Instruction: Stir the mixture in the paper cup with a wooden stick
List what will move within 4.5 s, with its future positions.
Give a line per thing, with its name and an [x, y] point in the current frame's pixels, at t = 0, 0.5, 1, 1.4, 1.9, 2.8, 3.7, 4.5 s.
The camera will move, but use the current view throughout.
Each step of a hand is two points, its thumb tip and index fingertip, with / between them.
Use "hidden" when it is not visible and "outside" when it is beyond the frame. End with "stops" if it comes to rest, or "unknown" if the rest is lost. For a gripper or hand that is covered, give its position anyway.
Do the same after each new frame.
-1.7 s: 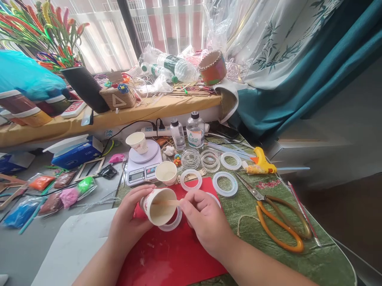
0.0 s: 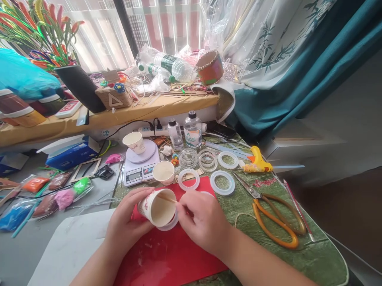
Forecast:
wooden stir stick: [169, 200] [169, 199] [166, 209] [172, 196] [165, 206] [169, 200] [168, 205] [167, 203]
right hand: [178, 206]/[189, 218] [174, 198]/[186, 209] [170, 207]/[182, 216] [178, 199]/[188, 211] [172, 202]/[182, 213] [175, 199]/[186, 210] [174, 204]/[185, 212] [174, 205]/[185, 215]

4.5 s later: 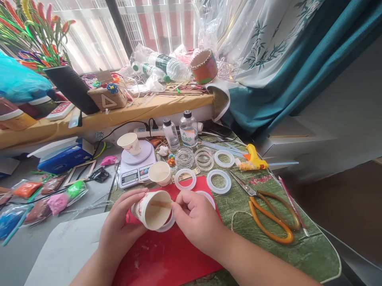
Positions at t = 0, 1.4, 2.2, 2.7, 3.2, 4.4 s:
right hand: [169, 206]/[180, 216] [172, 207]/[180, 216] [172, 209]/[181, 221] [170, 211]/[181, 224] [170, 207]/[178, 220] [170, 210]/[180, 221]

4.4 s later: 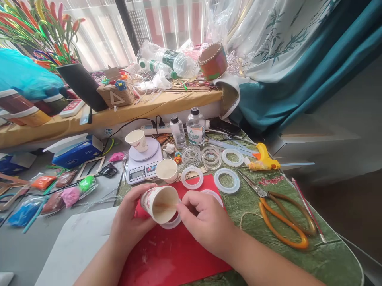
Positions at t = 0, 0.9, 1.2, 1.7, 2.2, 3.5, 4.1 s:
wooden stir stick: [168, 207] [172, 194] [173, 193] [171, 192] [171, 196] [174, 194] [175, 196]
right hand: [178, 207]/[188, 219] [181, 198]/[190, 211] [181, 200]/[192, 215] [182, 196]/[189, 210] [180, 201]/[190, 214] [183, 197]/[186, 211] [187, 198]/[193, 214]

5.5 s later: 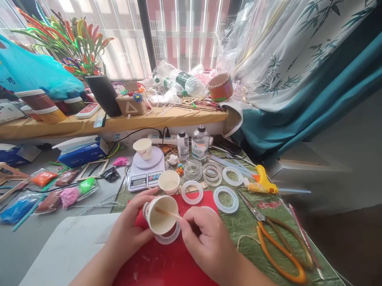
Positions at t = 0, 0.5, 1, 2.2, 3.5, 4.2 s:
wooden stir stick: [169, 213] [175, 211] [174, 212] [175, 210] [168, 223] [172, 214]
right hand: [182, 219]/[186, 235] [185, 218]/[189, 237] [182, 219]/[185, 236] [185, 216]/[187, 232] [180, 225]/[185, 244] [179, 222]/[185, 238]

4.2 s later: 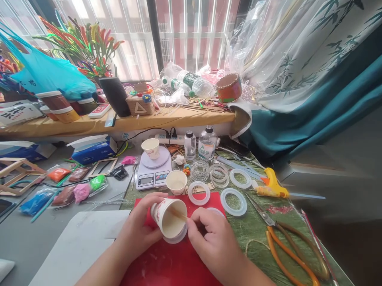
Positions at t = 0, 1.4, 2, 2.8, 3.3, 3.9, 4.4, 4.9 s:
wooden stir stick: [180, 214] [179, 217] [177, 222] [178, 212] [177, 215] [181, 212] [181, 213] [180, 216]
right hand: [187, 222]/[192, 238] [188, 219]/[193, 233] [189, 221]/[192, 238] [190, 218]/[190, 234] [188, 221]/[190, 237] [193, 217]/[195, 234] [189, 223]/[195, 240] [186, 222]/[192, 236]

